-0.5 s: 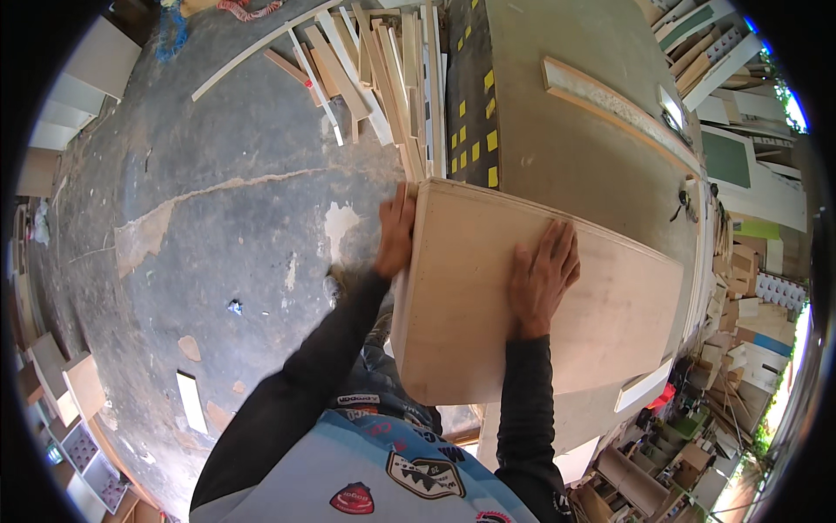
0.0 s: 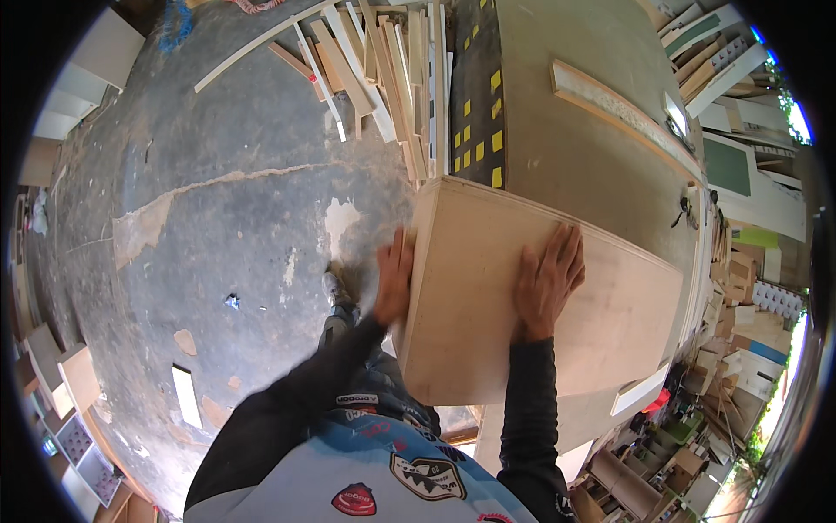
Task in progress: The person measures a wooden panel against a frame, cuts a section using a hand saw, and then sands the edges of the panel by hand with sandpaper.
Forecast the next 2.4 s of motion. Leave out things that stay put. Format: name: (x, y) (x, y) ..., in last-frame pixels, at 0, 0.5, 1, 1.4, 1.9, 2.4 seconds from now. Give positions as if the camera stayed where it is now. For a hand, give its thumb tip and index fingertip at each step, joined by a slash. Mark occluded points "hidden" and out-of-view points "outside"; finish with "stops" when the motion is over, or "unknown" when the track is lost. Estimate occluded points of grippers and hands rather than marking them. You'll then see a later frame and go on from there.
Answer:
small wooden sanding block: (409, 243) (403, 300) (400, 333) (404, 250) (411, 188) (415, 366)
left hand: (412, 262)/(404, 232) (403, 315)/(396, 285) (403, 339)/(391, 309) (394, 256)/(410, 247) (407, 176)/(426, 172) (414, 385)/(419, 352)
right hand: (528, 249)/(566, 225) (536, 246)/(573, 225) (542, 238)/(576, 219) (536, 231)/(570, 211) (528, 237)/(564, 214) (523, 237)/(561, 217)

